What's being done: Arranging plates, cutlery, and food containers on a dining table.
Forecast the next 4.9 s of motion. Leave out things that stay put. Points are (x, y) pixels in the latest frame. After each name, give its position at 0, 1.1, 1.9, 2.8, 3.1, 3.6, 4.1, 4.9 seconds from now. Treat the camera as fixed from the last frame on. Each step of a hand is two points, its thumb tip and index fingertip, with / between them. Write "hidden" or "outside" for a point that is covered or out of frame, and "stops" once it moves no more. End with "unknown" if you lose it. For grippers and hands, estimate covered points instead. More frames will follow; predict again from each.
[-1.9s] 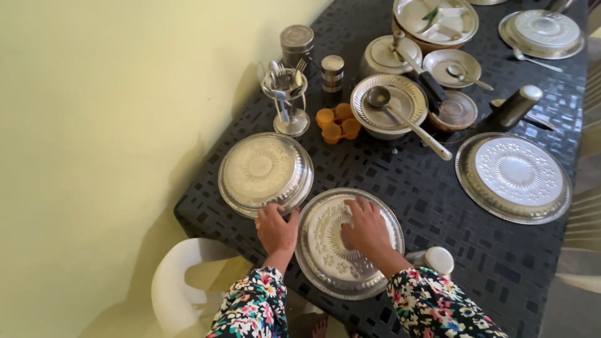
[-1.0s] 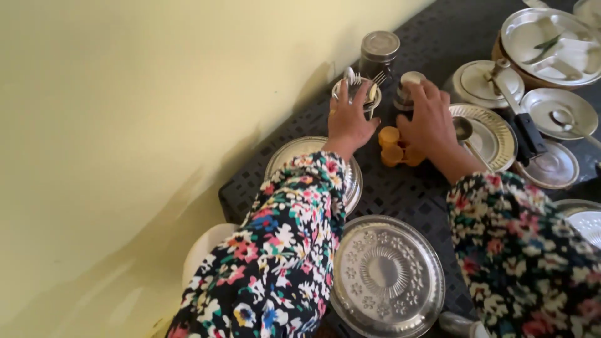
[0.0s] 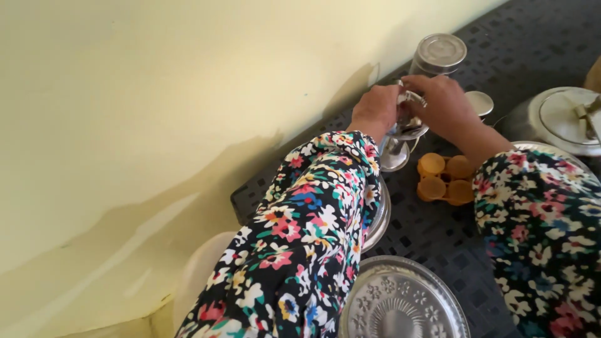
bunch of steel forks: hidden (383, 39) (411, 23) (342, 53) (342, 55) (373, 40) (378, 42) (372, 51)
small white fork: hidden hidden hidden hidden hidden (386, 58) (380, 69) (377, 101)
left hand: (402, 109)/(404, 92) (402, 38)/(378, 42) (423, 33)/(412, 30) (351, 63)/(342, 71) (351, 64)/(342, 72) (391, 56)/(383, 58) (394, 52)/(390, 54) (384, 62)/(378, 65)
right hand: (407, 104)/(401, 82) (434, 92)/(438, 87) unknown

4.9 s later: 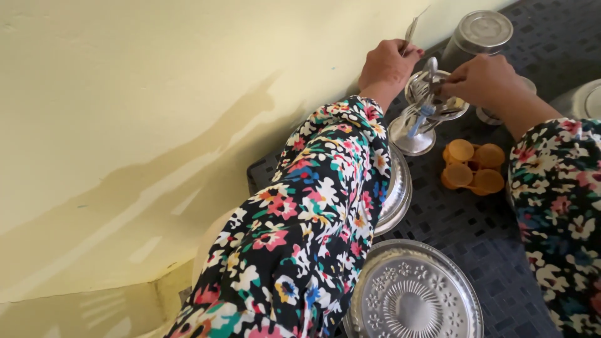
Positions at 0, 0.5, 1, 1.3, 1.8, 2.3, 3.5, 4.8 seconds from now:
bunch of steel forks: (409, 35) (412, 35) (427, 37) (428, 35) (381, 50) (384, 58) (430, 36) (389, 191)
small white fork: (427, 101) (414, 243) stops
left hand: (423, 48)/(415, 51) (425, 48)/(417, 51) (443, 43)/(433, 58) (452, 59)/(436, 61) (382, 70)/(375, 64) (391, 73)/(374, 69) (450, 53)/(437, 73) (396, 196)/(393, 204)
right hand: (444, 87)/(452, 79) (464, 68)/(465, 68) (513, 22)/(505, 20) (468, 35)/(464, 36) (402, 101)/(403, 82) (404, 85)/(410, 79) (478, 33)/(488, 13) (385, 300)/(404, 297)

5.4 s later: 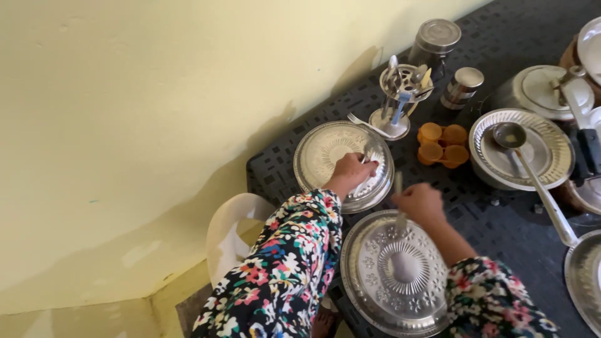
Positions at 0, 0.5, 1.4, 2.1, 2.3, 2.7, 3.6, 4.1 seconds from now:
bunch of steel forks: (368, 155) (424, 133) (409, 73) (414, 58) stops
left hand: (378, 163)/(371, 167) (432, 139)/(418, 148) (415, 83)/(406, 86) (419, 74)/(409, 70) (419, 77)/(410, 72) (417, 77)/(407, 72) (422, 72)/(406, 73) (428, 71)/(410, 77)
right hand: (393, 199)/(402, 198) (430, 151)/(432, 158) (436, 90)/(444, 77) (441, 70)/(442, 67) (433, 90)/(435, 77) (449, 76)/(448, 71) (446, 75)/(451, 74) (459, 54)/(474, 34)

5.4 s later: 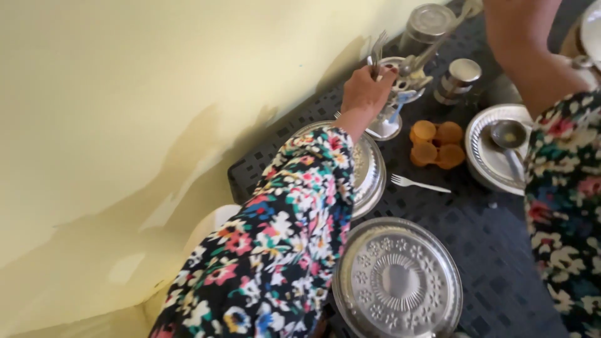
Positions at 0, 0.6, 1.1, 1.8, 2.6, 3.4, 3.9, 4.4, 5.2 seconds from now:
bunch of steel forks: (377, 58) (432, 235) (474, 309) outside outside outside outside outside outside
steel fork: hidden (435, 241) (490, 322) outside outside outside stops
left hand: (393, 71)/(382, 80) (453, 249)/(441, 246) outside outside outside outside outside outside outside

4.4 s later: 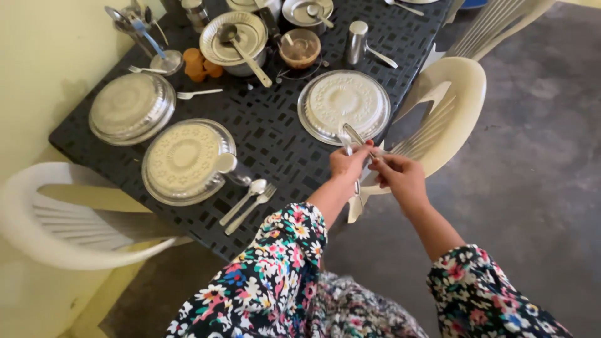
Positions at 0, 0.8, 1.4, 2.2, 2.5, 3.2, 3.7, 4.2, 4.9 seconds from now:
bunch of steel forks: (349, 155) (342, 112) (326, 109) (334, 99) (334, 101) (354, 95) (371, 65) (389, 60) (389, 34)
steel fork: (362, 144) (379, 76) (371, 54) (370, 57) (366, 56) (361, 47) stops
steel fork: hidden hidden hidden hidden hidden hidden (399, 17) (390, 6) outside
left hand: (371, 146)/(372, 147) (365, 90)/(365, 91) (355, 75)/(352, 76) (361, 62)/(359, 64) (358, 64)/(359, 68) (364, 57)/(367, 60) (396, 22)/(382, 29) (396, 12)/(392, 15) outside
right hand: (378, 159)/(373, 160) (397, 85)/(389, 84) (385, 56)/(380, 56) (378, 54)/(379, 54) (376, 56)/(378, 55) (397, 61)/(391, 69) (417, 16)/(414, 24) (407, 3)/(405, 9) outside

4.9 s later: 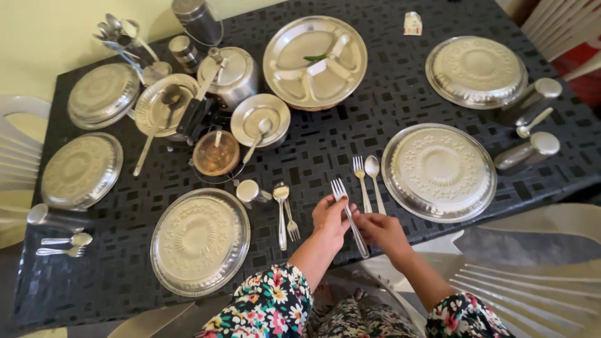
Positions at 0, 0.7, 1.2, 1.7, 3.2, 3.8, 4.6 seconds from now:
bunch of steel forks: (349, 218) (392, 193) (525, 94) (501, 118) (484, 132) stops
steel tumbler: (532, 100) (532, 100) (532, 100) (532, 100) (544, 87) (551, 85) hidden
embossed steel plate: (439, 172) (439, 172) (439, 172) (439, 172) (439, 172) (414, 165) (422, 171)
left hand: (346, 199)/(343, 197) (391, 180)/(386, 176) (447, 148)/(440, 146) (530, 131)/(493, 126) (505, 159)/(487, 136) (405, 187)/(380, 173) (313, 233)/(291, 215)
right hand: (363, 217)/(356, 221) (434, 214)/(428, 208) (569, 113)/(567, 109) (552, 112)/(550, 113) (542, 103)/(553, 70) (484, 139)/(484, 129) (389, 211)/(395, 181)

